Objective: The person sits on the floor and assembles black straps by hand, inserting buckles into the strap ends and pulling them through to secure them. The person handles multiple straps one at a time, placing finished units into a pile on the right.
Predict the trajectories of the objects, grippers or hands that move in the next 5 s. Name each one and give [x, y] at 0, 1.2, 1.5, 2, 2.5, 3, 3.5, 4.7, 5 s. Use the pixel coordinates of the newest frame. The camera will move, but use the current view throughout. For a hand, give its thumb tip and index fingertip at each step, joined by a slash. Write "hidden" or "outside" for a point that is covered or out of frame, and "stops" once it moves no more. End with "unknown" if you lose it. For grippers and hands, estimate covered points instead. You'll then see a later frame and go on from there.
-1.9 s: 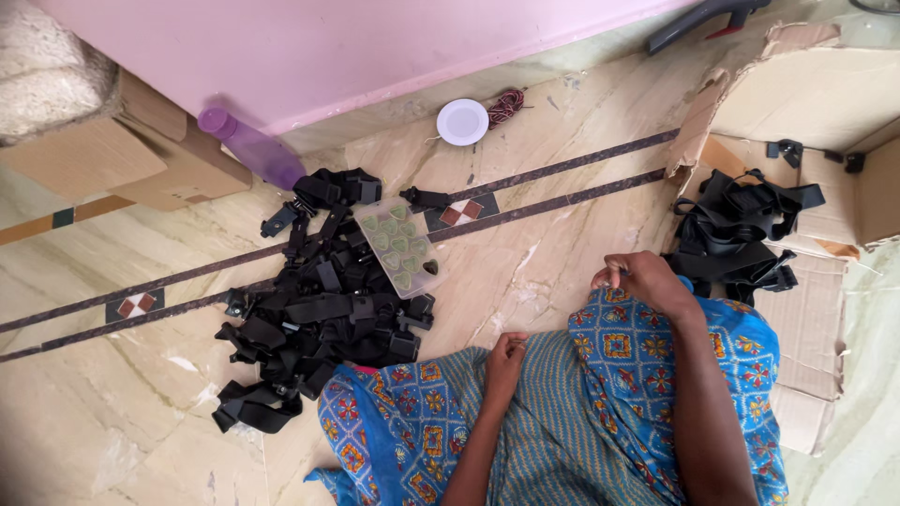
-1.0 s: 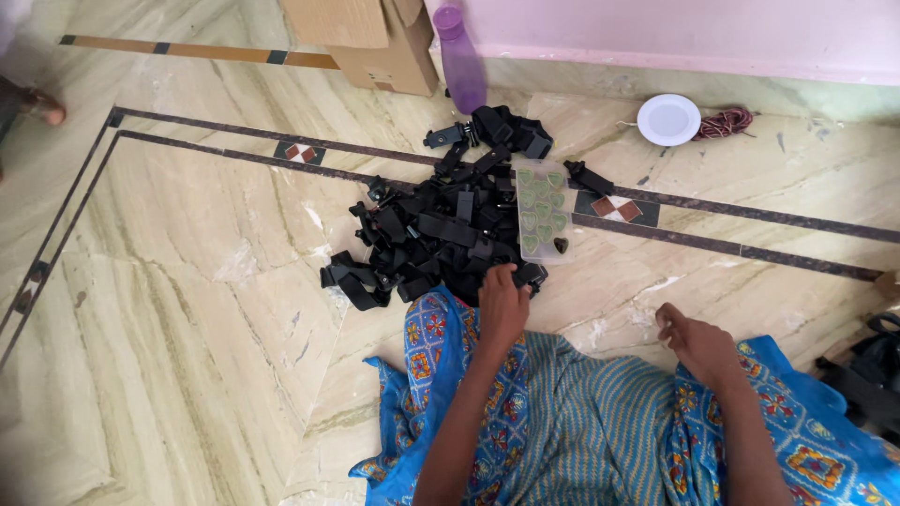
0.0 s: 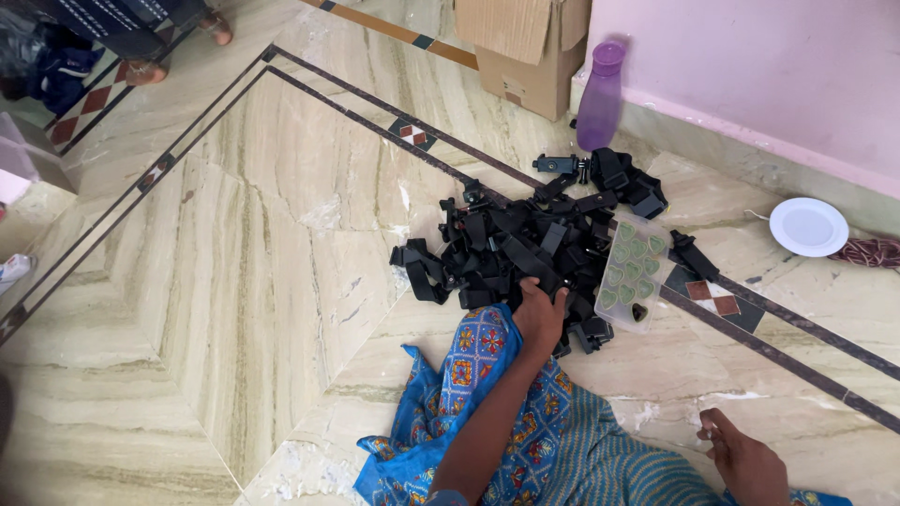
black head strap with buckles: [551, 292] [680, 413] [677, 384] [702, 415] [700, 407] [716, 427] [680, 433] outside [777, 471]
left hand: [564, 291]/[533, 280] [676, 435]/[677, 387] [670, 422]/[671, 368] [668, 405]/[675, 399] [637, 363]/[663, 363] [667, 390]/[684, 405] [665, 425]/[677, 418] outside outside
right hand: [715, 441]/[709, 421] [721, 418]/[695, 407] [700, 427]/[702, 419] [779, 432]/[766, 420] [777, 445]/[758, 407] [800, 451]/[770, 403] [721, 431]/[700, 460] outside/[894, 451] [882, 439]/[877, 433]

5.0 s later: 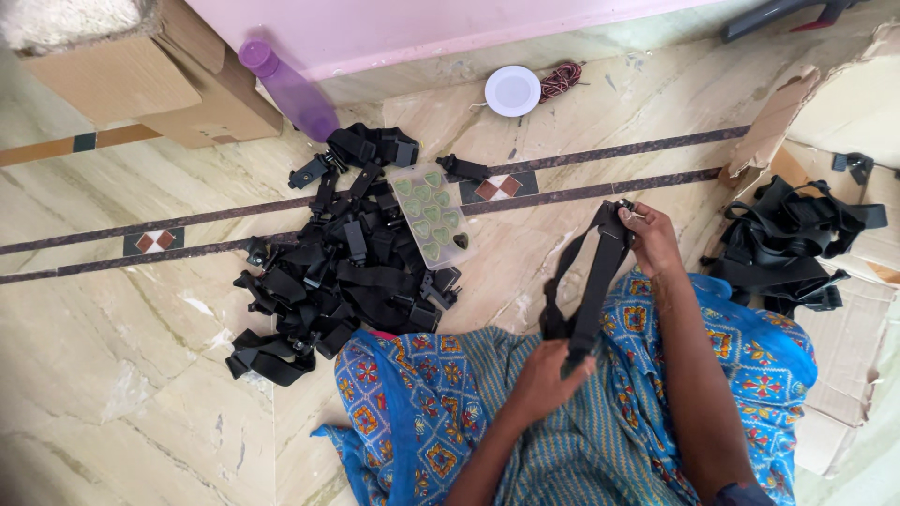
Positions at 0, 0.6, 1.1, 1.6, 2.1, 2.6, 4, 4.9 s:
black head strap with buckles: [589, 287] [558, 300] [516, 309] [507, 309] [525, 307] [522, 277] [514, 285] [512, 279]
left hand: [593, 367]/[586, 358] [526, 316]/[508, 298] [466, 296]/[452, 295] [443, 289]/[434, 261] [450, 293]/[446, 269] [481, 294]/[472, 275] [503, 310]/[486, 284] [503, 312]/[486, 274]
right hand: [622, 212]/[618, 210] [577, 268]/[567, 257] [556, 305]/[540, 302] [537, 309]/[535, 291] [581, 314]/[592, 309] [556, 251]/[552, 254] [500, 318]/[491, 279] [503, 315]/[489, 281]

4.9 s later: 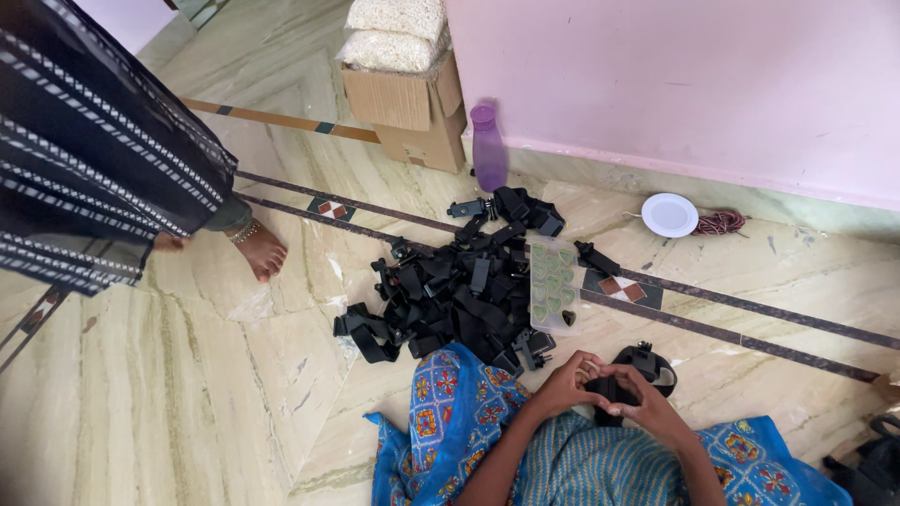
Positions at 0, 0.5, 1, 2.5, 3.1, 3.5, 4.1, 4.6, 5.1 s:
black head strap with buckles: [627, 379] [621, 388] [611, 390] [598, 406] [610, 396] [621, 394] [635, 413] [618, 388] [619, 399]
left hand: [605, 405]/[600, 363] [602, 388]/[596, 364] [604, 386]/[605, 372] [599, 381]/[596, 392] [574, 359]/[575, 374] [572, 355]/[579, 360] [627, 402]/[625, 403] [564, 353]/[580, 360] [621, 402]/[612, 356]
right hand: [606, 408]/[603, 370] [599, 406]/[608, 378] [603, 404]/[615, 377] [611, 406]/[618, 387] [640, 413]/[646, 392] [661, 418]/[665, 393] [652, 403]/[658, 379] [653, 413]/[654, 385] [636, 408]/[634, 369]

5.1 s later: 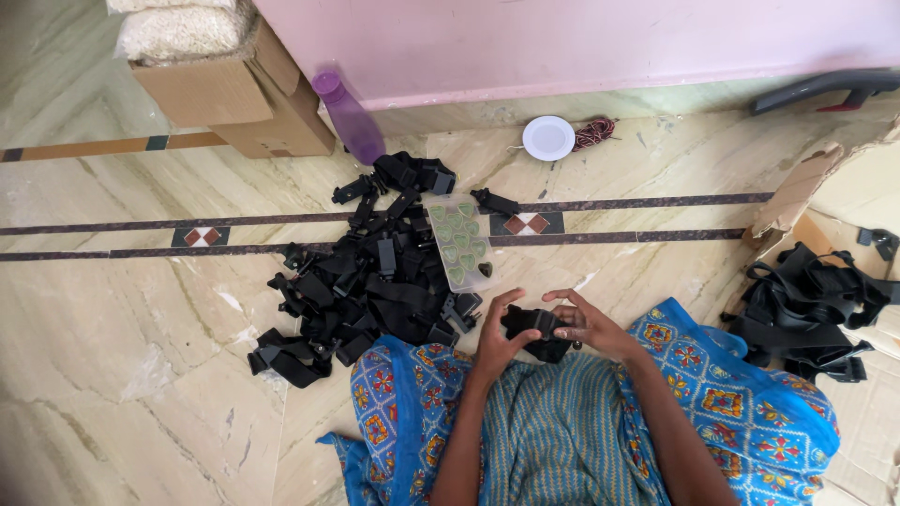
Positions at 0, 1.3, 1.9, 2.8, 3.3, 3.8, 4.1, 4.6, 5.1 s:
black head strap with buckles: [537, 332] [540, 336] [509, 339] [556, 333] [561, 311] [539, 315] [521, 308] stops
left hand: [540, 335]/[520, 295] [520, 316]/[517, 307] [476, 306]/[475, 294] [536, 319]/[536, 328] [545, 345]/[534, 325] [532, 332]/[510, 291] [516, 314]/[526, 296] [524, 317]/[524, 293] [503, 308]/[509, 313]
right hand: [554, 335]/[543, 299] [556, 340]/[539, 315] [540, 371]/[524, 368] [581, 287]/[550, 307] [603, 293]/[581, 286] [570, 296]/[576, 281] [533, 341]/[539, 303] [532, 330]/[548, 296] [535, 329]/[547, 297]

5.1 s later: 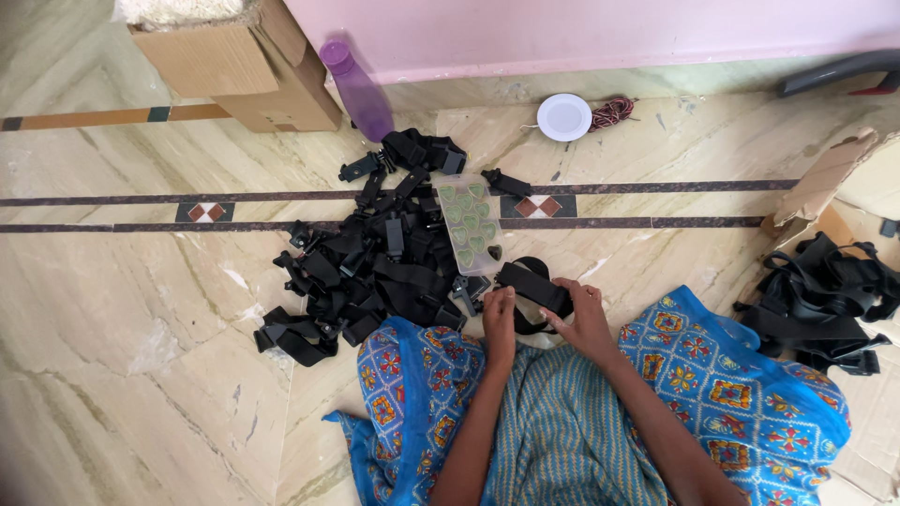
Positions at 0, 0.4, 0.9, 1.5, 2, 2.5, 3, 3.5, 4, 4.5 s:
black head strap with buckles: [532, 291] [524, 295] [531, 297] [523, 313] [512, 309] [513, 309] [512, 315] [513, 321] [523, 332] [548, 313]
left hand: [509, 292]/[515, 296] [505, 283]/[504, 304] [485, 290]/[524, 305] [467, 279]/[488, 278] [458, 279]/[460, 274] [490, 285]/[513, 282] [462, 281]/[482, 274] [447, 283]/[467, 281] [441, 277]/[463, 274] [505, 297]/[519, 293]
right hand: [543, 314]/[556, 281] [536, 322]/[547, 291] [539, 326]/[554, 288] [546, 379]/[550, 338] [553, 387]/[551, 347] [553, 348]/[553, 308] [567, 329]/[539, 330] [565, 320]/[545, 335] [621, 351]/[592, 379] [585, 309]/[576, 306]

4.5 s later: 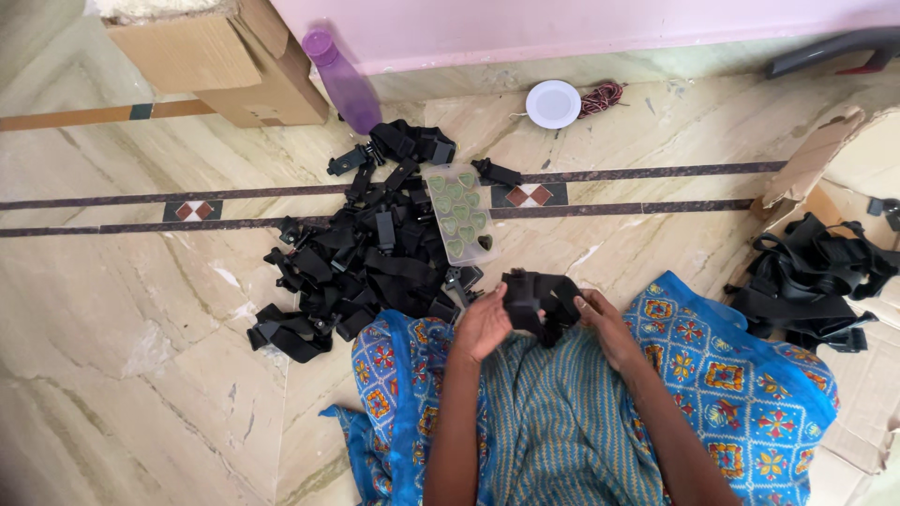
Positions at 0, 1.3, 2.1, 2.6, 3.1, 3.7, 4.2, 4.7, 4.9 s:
black head strap with buckles: [540, 302] [609, 262] [597, 272] [603, 281] [596, 283] [593, 280] [608, 294] [559, 273] [548, 287]
left hand: [497, 288]/[511, 284] [592, 359]/[587, 318] [537, 299]/[569, 289] [569, 320]/[580, 306] [535, 301]/[565, 295] [540, 335]/[566, 311] [552, 369]/[587, 352] [532, 292]/[526, 275] [523, 290]/[519, 283]
right hand: [577, 297]/[568, 295] [663, 203]/[659, 211] [634, 215]/[637, 227] [639, 223]/[637, 232] [631, 226]/[629, 233] [626, 231]/[620, 234] [637, 219]/[637, 220] [608, 242]/[601, 245] [602, 260]/[612, 235]

